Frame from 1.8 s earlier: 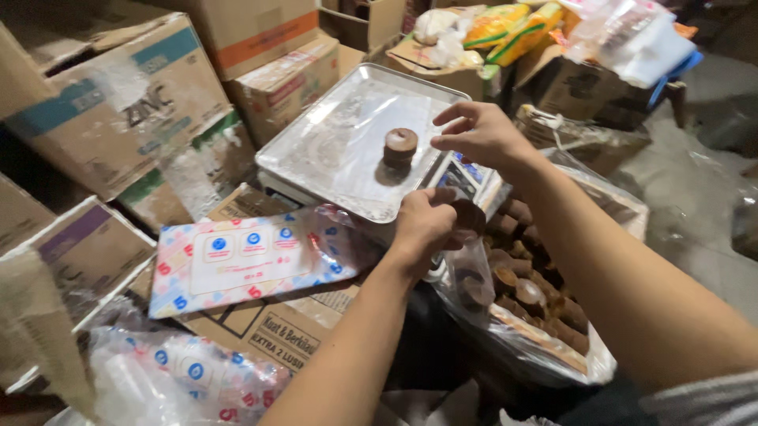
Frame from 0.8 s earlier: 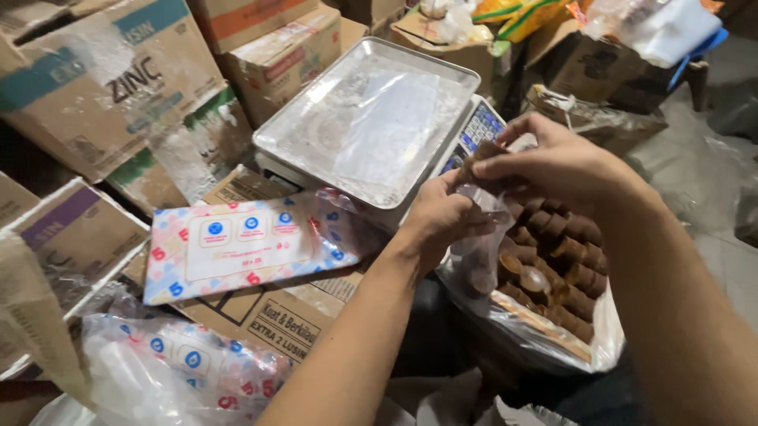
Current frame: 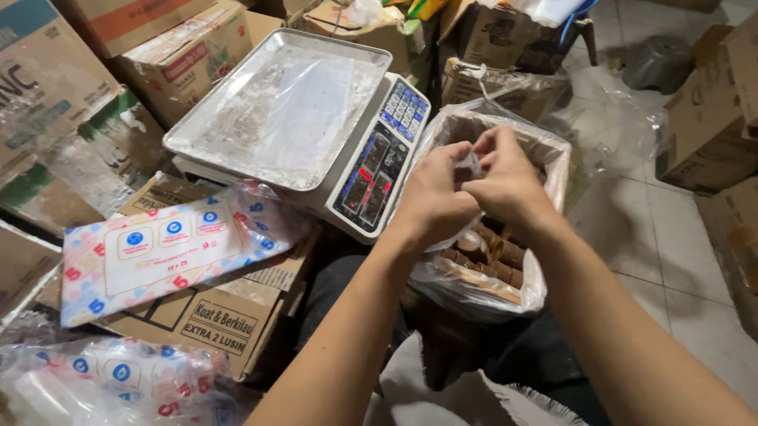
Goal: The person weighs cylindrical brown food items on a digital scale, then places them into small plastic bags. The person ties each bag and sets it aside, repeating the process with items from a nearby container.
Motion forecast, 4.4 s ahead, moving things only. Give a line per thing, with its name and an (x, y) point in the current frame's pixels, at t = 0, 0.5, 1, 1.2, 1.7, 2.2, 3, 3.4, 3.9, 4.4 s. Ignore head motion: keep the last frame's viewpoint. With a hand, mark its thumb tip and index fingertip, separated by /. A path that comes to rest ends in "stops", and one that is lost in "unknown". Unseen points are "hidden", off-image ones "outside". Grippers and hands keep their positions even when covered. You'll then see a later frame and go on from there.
small clear plastic bag with brown pieces: (459, 207) (448, 204) (471, 215) (471, 226) (482, 217) (456, 223) (474, 218) (456, 232) (474, 177) (580, 143)
left hand: (465, 198)/(471, 157) (451, 165)/(446, 161) (458, 183)/(462, 178) (477, 187)/(486, 180) (488, 191)/(491, 181) (492, 166)/(500, 160) (501, 163)/(507, 174) (491, 179)/(493, 197) (497, 160)/(497, 153) (540, 112)/(538, 119)
right hand: (459, 186)/(479, 146) (494, 168)/(501, 153) (548, 196)/(543, 146) (448, 238)/(454, 191) (480, 146)/(462, 128) (523, 168)/(460, 138) (527, 138)/(509, 141) (507, 172)/(488, 161) (543, 160)/(518, 155) (518, 133)/(491, 131)

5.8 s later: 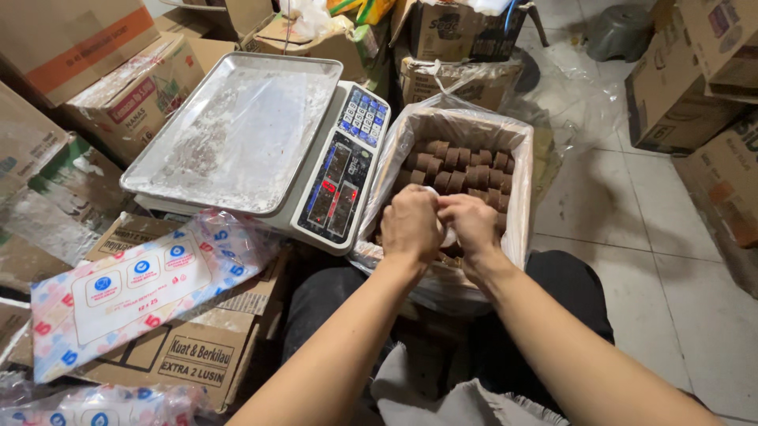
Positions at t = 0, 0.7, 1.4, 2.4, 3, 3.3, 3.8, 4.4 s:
small clear plastic bag with brown pieces: (444, 227) (415, 243) (423, 249) hidden (430, 251) (432, 235) (466, 204) (569, 190)
left hand: (439, 210)/(435, 210) (421, 202)/(408, 194) (421, 218)/(419, 206) (434, 219)/(428, 208) (428, 226)/(434, 209) (423, 215)/(433, 201) (472, 183)/(470, 166) (534, 198)/(526, 171)
right hand: (442, 210)/(434, 199) (429, 213)/(430, 206) (435, 218)/(424, 205) (428, 228)/(431, 214) (428, 209)/(432, 218) (433, 191)/(437, 219) (473, 139)/(471, 177) (583, 155)/(581, 172)

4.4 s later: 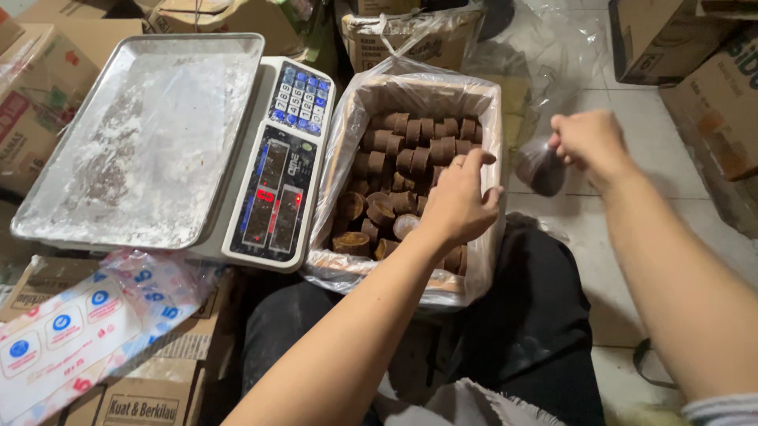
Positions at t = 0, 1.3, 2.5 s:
left hand: (499, 190)/(488, 156) (373, 242)/(362, 231) (344, 198)/(330, 176)
right hand: (556, 122)/(554, 144) (425, 189)/(478, 160) (421, 168)/(453, 161)

